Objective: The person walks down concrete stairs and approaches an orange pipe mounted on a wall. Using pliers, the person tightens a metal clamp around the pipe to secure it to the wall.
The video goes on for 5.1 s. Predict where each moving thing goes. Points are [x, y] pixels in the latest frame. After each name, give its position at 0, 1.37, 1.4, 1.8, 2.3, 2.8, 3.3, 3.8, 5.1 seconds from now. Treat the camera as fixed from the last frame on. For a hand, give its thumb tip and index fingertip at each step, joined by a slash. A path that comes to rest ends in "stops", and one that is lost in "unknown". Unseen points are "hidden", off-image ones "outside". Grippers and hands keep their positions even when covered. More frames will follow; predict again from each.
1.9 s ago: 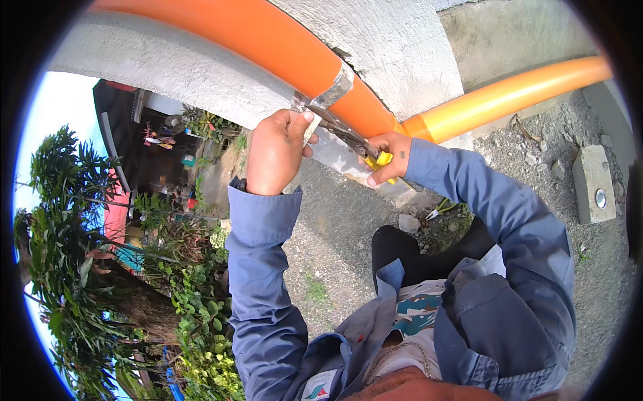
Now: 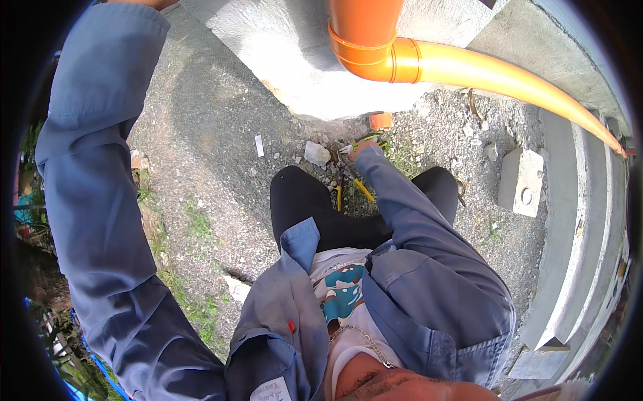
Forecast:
green and black pliers: [357, 146] [472, 59] [465, 54] [450, 18] [434, 14] [443, 6] outside outside [387, 101]
right hand: [350, 155]/[360, 148] [512, 168]/[522, 93] [509, 163]/[519, 87] [498, 138]/[504, 62] [469, 115]/[479, 66] [479, 93]/[489, 58] [471, 60]/[483, 32] [461, 6]/outside [380, 147]/[380, 113]

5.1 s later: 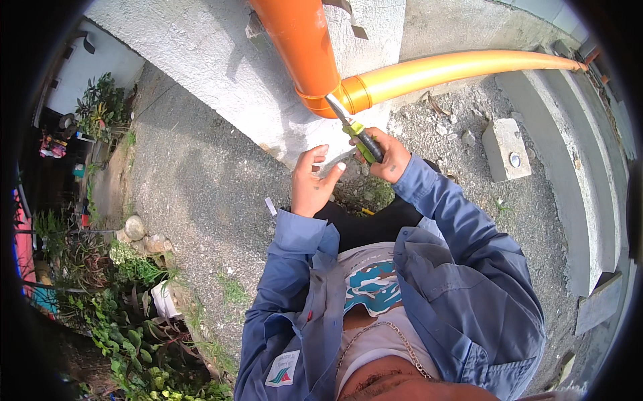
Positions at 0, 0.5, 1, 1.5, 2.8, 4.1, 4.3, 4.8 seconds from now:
green and black pliers: [355, 129] [366, 128] [392, 8] [352, 7] outside outside outside outside
metal pipe clamp strap: [340, 8] [340, 8] [340, 8] [304, 32] [290, 36] [290, 43] [291, 39] [297, 37]
left hand: [336, 163]/[323, 147] [287, 179]/[262, 165] [298, 73]/[233, 64] [263, 54]/[244, 39] [296, 51]/[267, 32] [295, 52]/[275, 46] [295, 48]/[276, 43] [320, 42]/[277, 38]
right hand: [365, 168]/[355, 141] [366, 156]/[361, 126] [371, 39]/[375, 6] [308, 39]/[333, 6] [290, 31]/outside [294, 36]/outside [305, 33]/[337, 2] [317, 29]/[340, 10]

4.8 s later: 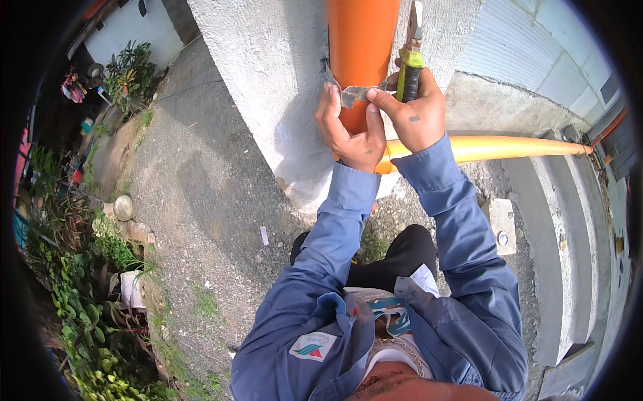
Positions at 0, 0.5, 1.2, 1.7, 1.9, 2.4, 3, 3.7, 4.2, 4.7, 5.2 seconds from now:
green and black pliers: [411, 56] [410, 55] [314, 149] [308, 144] [308, 141] [305, 145] [326, 148] [339, 146] [397, 137] [393, 133] [424, 130]
metal pipe clamp strap: [353, 95] [355, 93] [354, 91] [355, 93] [356, 92] [344, 105] [348, 102] [356, 94] [355, 93] [353, 93] [361, 92]
left hand: [368, 104]/[334, 88] [377, 97]/[337, 88] [372, 99]/[326, 86] [368, 98]/[326, 84] [363, 101]/[323, 87] [301, 175]/[278, 167] [295, 179]/[274, 173] [344, 117]/[306, 109] [377, 113]/[340, 106] [388, 101]/[328, 90] [403, 100]/[346, 82]
right hand: [370, 92]/[393, 80] [381, 88]/[399, 80] [291, 191]/[283, 158] [305, 165]/[281, 154] [312, 144]/[279, 146] [317, 136]/[271, 147] [336, 133]/[294, 163] [355, 126]/[308, 159] [394, 115]/[380, 161] [399, 110]/[381, 155] [428, 105]/[422, 152]

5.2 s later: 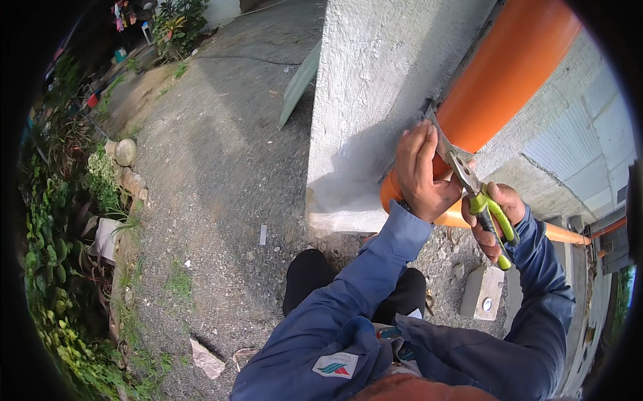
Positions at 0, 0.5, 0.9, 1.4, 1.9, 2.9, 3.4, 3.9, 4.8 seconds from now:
green and black pliers: [479, 199] [490, 209] [479, 221] [486, 221] [457, 236] [464, 161] [459, 269] [392, 282] [346, 278]
left hand: [470, 164]/[432, 127] [477, 173]/[443, 136] [477, 174]/[443, 134] [462, 164]/[429, 127] [453, 161]/[419, 122] [439, 150]/[409, 114] [409, 189]/[366, 146] [312, 190]/[310, 187] [276, 343]/[274, 345]
right hand: [490, 177]/[471, 219] [503, 191]/[484, 234] [497, 217]/[453, 242] [483, 248]/[490, 209] [482, 206]/[491, 199] [484, 175]/[491, 166] [445, 281]/[464, 265] [396, 292]/[393, 265] [332, 286]/[345, 280]

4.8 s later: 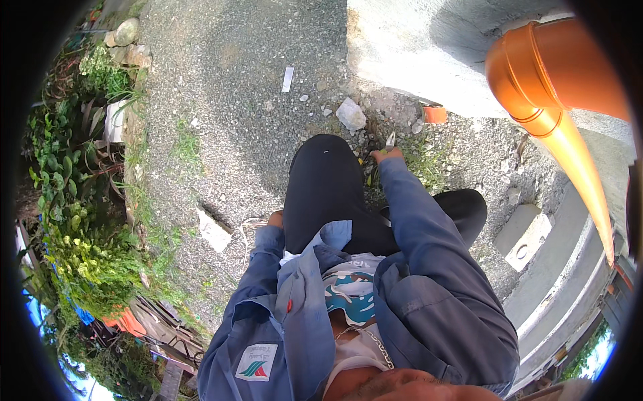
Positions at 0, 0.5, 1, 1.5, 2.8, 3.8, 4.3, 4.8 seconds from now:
yellow-handled tin snips: [370, 168] [354, 174] [379, 188] outside hidden hidden hidden hidden
green and black pliers: [389, 148] [358, 146] [377, 162] [492, 367] outside hidden hidden hidden
left hand: [292, 211]/[290, 211] [261, 111]/[257, 117] [349, 171]/[349, 152] [480, 316]/[467, 261] unknown
right hand: [370, 154]/[387, 150] [347, 155]/[357, 154] [365, 157]/[376, 166] [507, 369]/[492, 343] outside/[564, 389] unknown

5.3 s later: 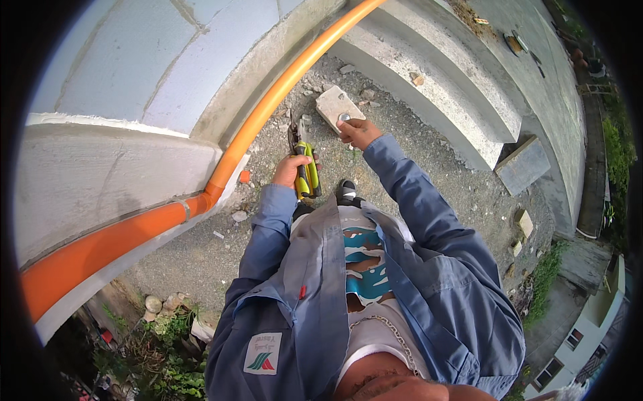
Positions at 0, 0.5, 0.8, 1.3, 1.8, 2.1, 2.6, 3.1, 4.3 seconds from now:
yellow-handled tin snips: [299, 165] [299, 216] [307, 211] [303, 204] [307, 210] [306, 208] [295, 215] [321, 160] [453, 51]
green and black pliers: [310, 164] [305, 218] [313, 213] [310, 204] [313, 211] [313, 210] [300, 217] [328, 170] [454, 64]
round metal can lid: [344, 119] [344, 119] [344, 119] [325, 140] [299, 162] [299, 164] [309, 170] [383, 171] hidden
small adhesive can: [300, 165] [300, 165] [300, 165] [300, 165] [300, 165] [300, 165] [312, 175] [382, 177] [477, 63]
left hand: [306, 161]/[311, 156] [307, 214]/[304, 213] [312, 205]/[312, 208] [310, 199]/[308, 200] [312, 205]/[312, 207] [315, 204]/[313, 205] [304, 214]/[301, 211] [333, 171]/[334, 167] [461, 69]/[456, 69]
right hand: [336, 126]/[340, 135] [338, 192]/[347, 189] [345, 133]/[355, 123] [326, 146]/[334, 136] [304, 177]/[306, 169] [304, 178]/[304, 164] [315, 182]/[315, 173] [372, 185]/[383, 172] [469, 78]/[466, 65]

